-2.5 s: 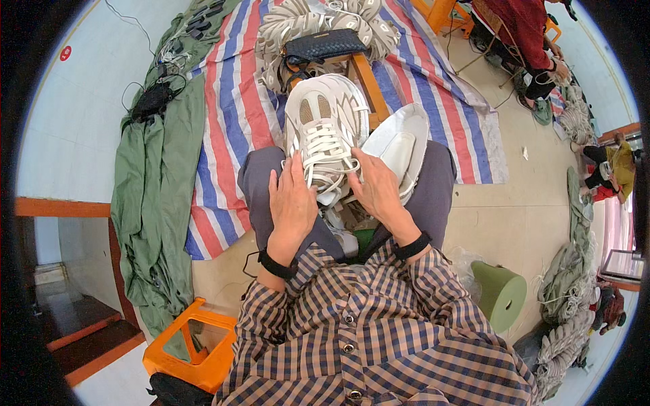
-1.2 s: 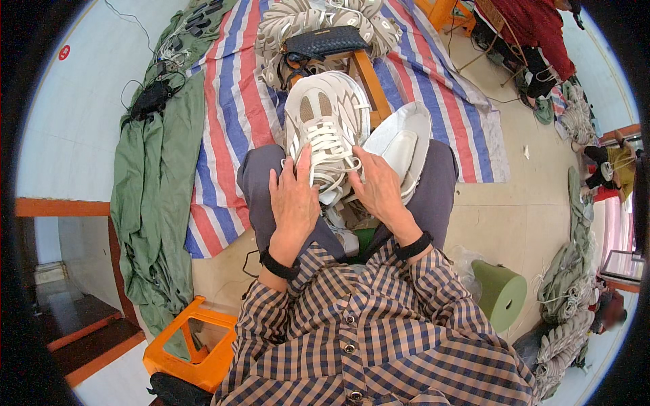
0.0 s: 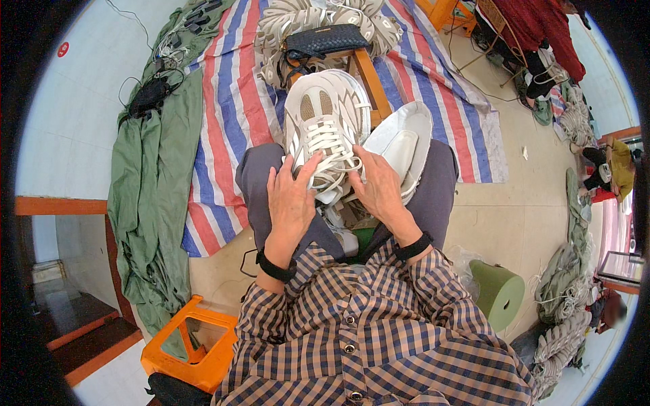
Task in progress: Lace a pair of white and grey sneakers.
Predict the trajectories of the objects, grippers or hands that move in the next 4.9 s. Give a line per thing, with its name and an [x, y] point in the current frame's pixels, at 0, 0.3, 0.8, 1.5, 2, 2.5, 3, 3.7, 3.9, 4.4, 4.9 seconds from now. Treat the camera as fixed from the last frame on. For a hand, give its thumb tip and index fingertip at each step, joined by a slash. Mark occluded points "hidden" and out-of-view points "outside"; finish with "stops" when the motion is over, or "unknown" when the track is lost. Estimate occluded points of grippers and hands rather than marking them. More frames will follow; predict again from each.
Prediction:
left hand: [308, 190]/[318, 153] [312, 192]/[317, 154] [315, 193]/[316, 153] [314, 194]/[314, 155] [304, 195]/[303, 156] [306, 192]/[306, 154] [308, 193]/[308, 155] [314, 193]/[316, 155] [317, 200]/[312, 160] [323, 217]/[317, 205] [309, 207]/[311, 199]
right hand: [354, 173]/[361, 148] [354, 173]/[360, 148] [355, 171]/[359, 147] [351, 174]/[358, 148] [337, 177]/[345, 151] [342, 173]/[352, 149] [344, 173]/[354, 148] [350, 174]/[358, 149] [359, 186]/[365, 157] [390, 197]/[389, 178] [397, 213]/[419, 181]

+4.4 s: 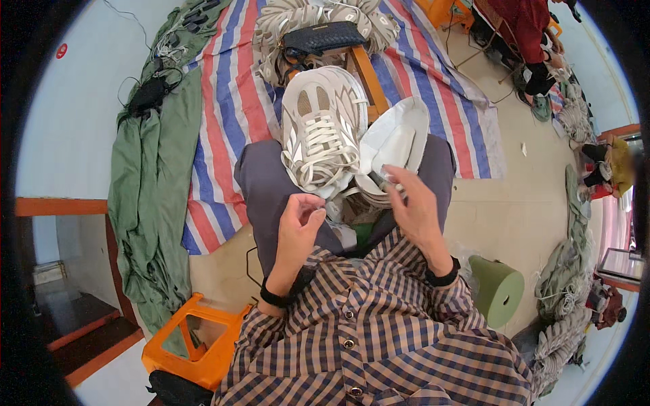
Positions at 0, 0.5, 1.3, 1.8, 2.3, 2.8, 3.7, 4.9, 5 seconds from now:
stack of white and grey sneaker uppers: [323, 130] [323, 130] [323, 129] [321, 126] [303, 126] [263, 125] [262, 114] stops
bundle of nested sneaker uppers with white lining: [392, 147] [392, 147] [393, 153] [394, 148] [387, 151] [356, 130] [353, 132] [347, 136] [346, 135]
left hand: [320, 212]/[314, 200] [307, 203]/[309, 194] [314, 184]/[315, 177] [313, 176]/[308, 169] [293, 180]/[285, 172] [263, 169]/[251, 168] [315, 156]/[299, 149] [267, 144]/[256, 126] [265, 146]/[257, 127]
right hand: [387, 192]/[386, 173] [395, 208]/[416, 176] [393, 212]/[383, 211] [393, 207]/[385, 204] [385, 213]/[383, 195] [369, 191]/[371, 186] [352, 179]/[354, 177] [336, 178]/[337, 172] [337, 179]/[338, 173]

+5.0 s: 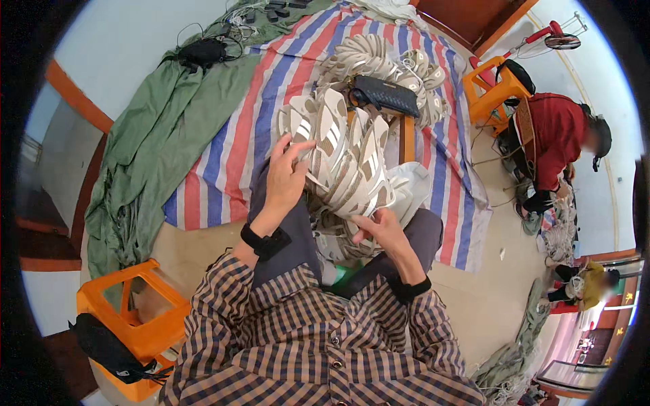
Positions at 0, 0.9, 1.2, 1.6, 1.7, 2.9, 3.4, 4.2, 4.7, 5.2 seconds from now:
stack of white and grey sneaker uppers: [320, 137] [308, 141] [318, 143] [322, 139] [329, 149] [368, 155] [382, 151] [429, 176] [422, 173] [368, 171]
bundle of nested sneaker uppers with white lining: [374, 188] [364, 160] [371, 177] [373, 181] [388, 193] [426, 202] stops
left hand: [307, 164]/[308, 144] [306, 169]/[309, 148] [313, 173]/[311, 149] [331, 165]/[312, 131] [327, 161]/[316, 135] [351, 192]/[339, 155] [317, 241]/[316, 232] [283, 187]/[286, 186] [317, 186]/[318, 188] [317, 154]/[321, 170]
right hand: [353, 220]/[352, 216] [358, 167]/[359, 159] [388, 190]/[390, 182] [379, 217]/[385, 208] [400, 229]/[408, 223] [345, 206]/[354, 195] [387, 185]/[397, 157] [450, 204]/[452, 187] [441, 209]/[445, 186] [373, 239]/[381, 215]

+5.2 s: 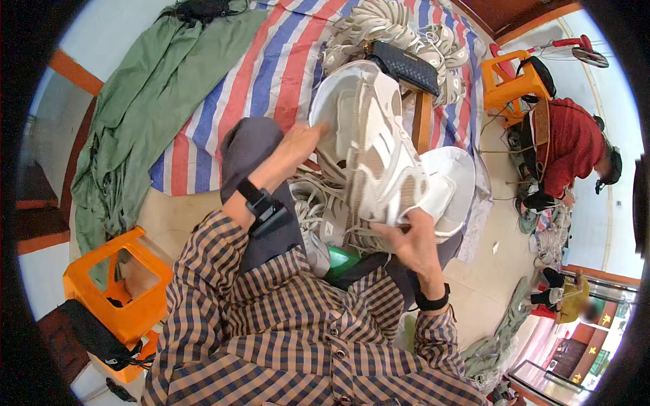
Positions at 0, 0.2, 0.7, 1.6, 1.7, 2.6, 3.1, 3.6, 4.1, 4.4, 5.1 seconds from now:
stack of white and grey sneaker uppers: [382, 150] [375, 144] [379, 135] [409, 137] [407, 142] [385, 140] [381, 136] [374, 137] stops
left hand: [325, 124]/[327, 140] [348, 115]/[346, 134] [352, 106]/[357, 122] [414, 188]/[409, 147] [419, 199]/[419, 160] [359, 150]/[361, 117] [359, 148]/[364, 115] [365, 152]/[354, 120] [343, 146]/[333, 133] [337, 161]/[338, 133] [329, 154]/[338, 123]
right hand: [380, 228]/[391, 203] [364, 219]/[372, 196] [356, 203]/[375, 180] [366, 202]/[384, 180] [371, 207]/[390, 187] [391, 201]/[403, 184] [382, 183]/[402, 159] [387, 177]/[402, 154] [396, 167]/[411, 139] [383, 185]/[404, 159] [378, 184]/[399, 158]

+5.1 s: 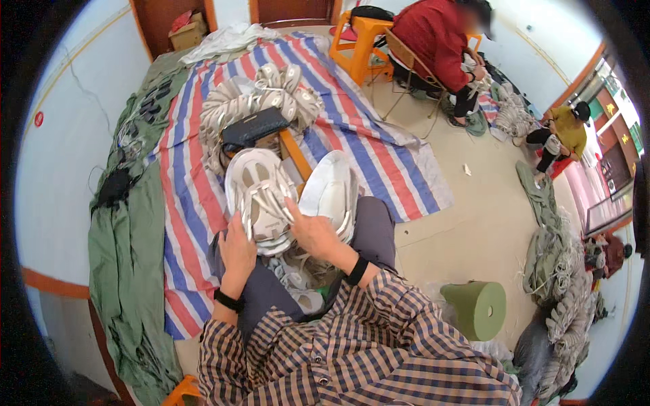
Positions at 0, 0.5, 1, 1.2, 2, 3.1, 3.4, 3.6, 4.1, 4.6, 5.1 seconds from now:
white shoelace: [266, 195] [285, 229] [278, 252] [277, 255] [265, 247] [270, 249] [267, 247] [263, 250] [272, 244] [276, 227] [278, 219]
left hand: [250, 236]/[237, 211] [259, 239]/[240, 215] [278, 237]/[276, 220] [263, 242]/[274, 229] [271, 306]/[278, 295] [278, 308]/[284, 296] [278, 307]/[283, 295] [278, 307]/[283, 295] [277, 304]/[282, 294] [272, 299]/[277, 290] [269, 294]/[273, 286]
right hand: [295, 227]/[291, 197] [311, 247]/[306, 229] [289, 289]/[278, 277] [290, 291]/[277, 277] [284, 238]/[277, 212] [283, 238]/[287, 233] [283, 241]/[287, 238] [273, 259]/[274, 252] [297, 257]/[290, 244] [323, 241]/[314, 235] [342, 226]/[332, 221]

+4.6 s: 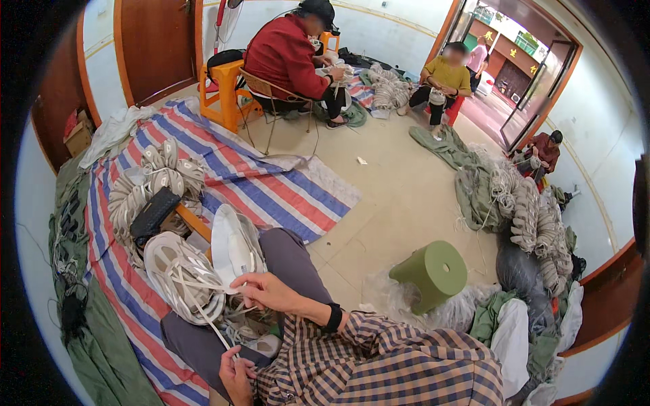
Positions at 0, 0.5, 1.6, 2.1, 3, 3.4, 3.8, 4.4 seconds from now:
white shoelace: [198, 294] [196, 287] [180, 278] [204, 274] [207, 269] stops
left hand: [236, 358]/[236, 348] [230, 355]/[230, 346] [178, 380]/[175, 372] [204, 326]/[177, 314] [190, 313]/[172, 291] stops
right hand: [241, 289]/[232, 287] [249, 269]/[240, 268] [314, 229]/[308, 219] [262, 260]/[252, 252] [261, 264]/[250, 257] [267, 268]/[250, 261] stops

